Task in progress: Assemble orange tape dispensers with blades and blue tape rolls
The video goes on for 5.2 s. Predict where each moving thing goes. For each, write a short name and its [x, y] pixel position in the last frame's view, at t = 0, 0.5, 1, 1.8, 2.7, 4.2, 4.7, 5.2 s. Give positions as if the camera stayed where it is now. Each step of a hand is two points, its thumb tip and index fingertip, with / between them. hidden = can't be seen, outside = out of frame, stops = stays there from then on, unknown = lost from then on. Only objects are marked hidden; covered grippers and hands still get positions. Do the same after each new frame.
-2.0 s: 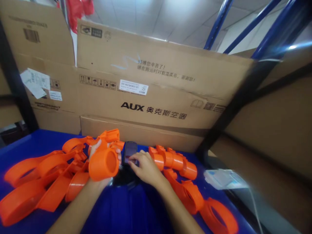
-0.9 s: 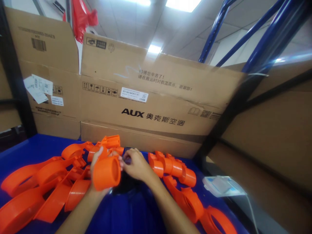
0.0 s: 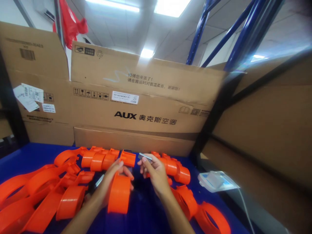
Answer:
orange tape dispenser body: [120, 189] [124, 191] [130, 195] [122, 188] [116, 187] [114, 180] [116, 181] [118, 183]
small metal blade: [146, 157] [146, 157] [146, 157] [138, 153] [134, 152] [120, 147] [122, 148] [123, 150]
glossy black blade guard: hidden hidden hidden hidden hidden hidden [132, 179] [135, 171]
left hand: [124, 160]/[131, 176] [127, 163]/[132, 177] [130, 165]/[132, 170] [122, 159]/[126, 173] [119, 157]/[119, 149] [115, 152]/[120, 161] [116, 154]/[121, 164] [118, 156]/[123, 166]
right hand: [143, 157]/[142, 155] [144, 158]/[142, 157] [144, 158]/[144, 154] [147, 158]/[144, 154] [143, 160]/[141, 155] [138, 171]/[133, 168] [139, 181]/[129, 174] [137, 173]/[131, 168]

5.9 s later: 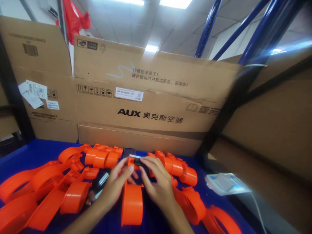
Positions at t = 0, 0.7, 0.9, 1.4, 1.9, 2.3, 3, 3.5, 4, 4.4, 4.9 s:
orange tape dispenser body: [132, 198] [132, 203] [129, 200] [123, 193] [125, 195] [129, 204] [129, 203] [128, 203] [128, 203] [126, 204] [126, 209]
glossy black blade guard: [137, 161] [137, 163] [134, 161] [127, 156] [128, 156] [132, 162] [131, 161] [131, 163] [132, 164] [131, 162] [142, 173]
small blue plastic flap: hidden hidden hidden hidden hidden hidden [143, 171] [140, 172] [139, 173] [142, 178] [147, 185]
left hand: [133, 165]/[134, 158] [138, 173]/[136, 160] [135, 170]/[134, 164] [128, 164]/[125, 165] [129, 163]/[127, 163] [135, 168]/[132, 161] [134, 166]/[132, 162] stops
right hand: [144, 168]/[140, 160] [145, 171]/[136, 161] [151, 164]/[146, 158] [153, 189]/[151, 189] [150, 166]/[151, 170] [148, 166]/[149, 163] [145, 169]/[146, 171] [142, 172]/[144, 178] [142, 174]/[143, 176] [143, 175]/[145, 174] [149, 170]/[140, 160]

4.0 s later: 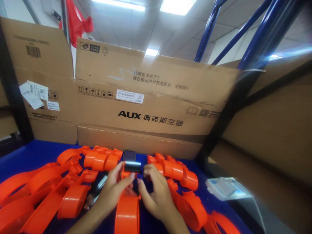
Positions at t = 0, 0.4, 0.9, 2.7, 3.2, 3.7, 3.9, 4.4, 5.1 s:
orange tape dispenser body: [127, 208] [126, 209] [125, 214] [112, 211] [120, 209] [130, 205] [138, 191] [140, 183] [125, 170]
glossy black blade guard: [132, 167] [131, 165] [142, 177] hidden hidden hidden hidden hidden hidden
small blue plastic flap: [139, 177] [143, 182] [147, 189] [116, 167] [123, 169] [126, 169] [124, 167] [129, 175] hidden
blue plastic side plate: hidden hidden hidden [145, 197] [141, 186] [141, 172] [143, 166] [146, 173] [141, 176]
right hand: [142, 178]/[143, 180] [143, 179]/[146, 178] [149, 174]/[141, 164] [153, 183]/[154, 180] [145, 170]/[142, 163] [142, 173]/[140, 163] [147, 172]/[146, 160] [142, 176]/[141, 161] [137, 185]/[142, 160]

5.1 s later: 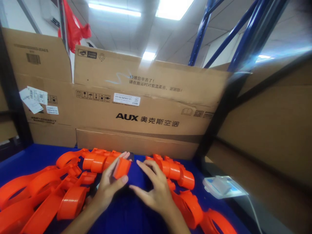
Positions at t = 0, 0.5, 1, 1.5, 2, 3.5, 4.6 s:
orange tape dispenser body: [123, 170] [124, 168] [136, 179] [139, 187] [128, 167] [141, 168] [141, 168]
orange tape dispenser body: [151, 161] [151, 161] [151, 161] [151, 161] [151, 161] [152, 166] [158, 157]
glossy black blade guard: hidden hidden [126, 160] [130, 153] [117, 145] hidden hidden
small blue plastic flap: hidden hidden [131, 172] [135, 167] [122, 155] hidden hidden
blue plastic side plate: [138, 175] [137, 176] [146, 171] [147, 178] hidden hidden hidden
left hand: [126, 174]/[124, 155] [127, 171]/[123, 159] [114, 168]/[121, 154] [127, 168]/[129, 163] [115, 157]/[117, 157] [116, 159]/[121, 158] [121, 163]/[125, 161]
right hand: [134, 184]/[139, 160] [133, 184]/[134, 163] [141, 176]/[140, 159] [149, 163]/[137, 168] [130, 189]/[136, 160] [149, 166]/[146, 161] [156, 162]/[161, 154]

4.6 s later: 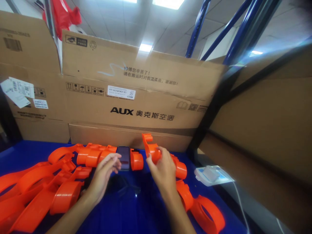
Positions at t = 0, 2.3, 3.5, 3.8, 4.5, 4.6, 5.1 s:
orange tape dispenser body: [152, 150] [110, 177] [120, 191] [120, 184] [120, 188] [117, 188] [107, 173]
small metal blade: hidden [133, 152] [139, 152] [134, 148] [128, 150] [128, 150] [115, 141]
left hand: [116, 157]/[120, 155] [113, 155]/[116, 166] [122, 161]/[125, 173] [120, 158]/[122, 169] [121, 160]/[121, 172] [120, 159]/[119, 172] [106, 150]/[109, 159]
right hand: [151, 155]/[156, 147] [139, 156]/[139, 157] [142, 155]/[142, 149] [145, 152]/[143, 149] [138, 157]/[134, 153] [139, 157]/[135, 155] [138, 191]/[136, 187]

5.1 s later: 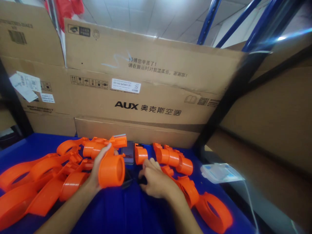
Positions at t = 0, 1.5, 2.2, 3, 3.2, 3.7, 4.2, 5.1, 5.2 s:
orange tape dispenser body: [112, 166] [127, 192] [122, 192] [121, 192] [123, 193] [124, 195] [124, 197] [120, 202] [119, 202]
glossy black blade guard: [142, 179] [129, 153] [129, 153] [129, 153] [129, 154] [130, 155] [130, 156] hidden hidden
small blue plastic flap: hidden hidden hidden [154, 163] [145, 158] [138, 163] [136, 164] [129, 163] [129, 162]
left hand: [111, 144]/[113, 153] [132, 163]/[131, 158] [130, 161]/[128, 162] [130, 160]/[128, 163] [130, 160]/[129, 161] [131, 161]/[130, 161] [132, 161]/[131, 163] [134, 165]/[136, 155] [133, 164]/[135, 155]
right hand: [142, 185]/[141, 181] [145, 156]/[140, 152] [149, 180]/[152, 174] [152, 161]/[152, 165] [146, 154]/[147, 158] [140, 164]/[141, 168] [138, 166]/[140, 169] [133, 161]/[137, 159] [136, 159]/[136, 157]

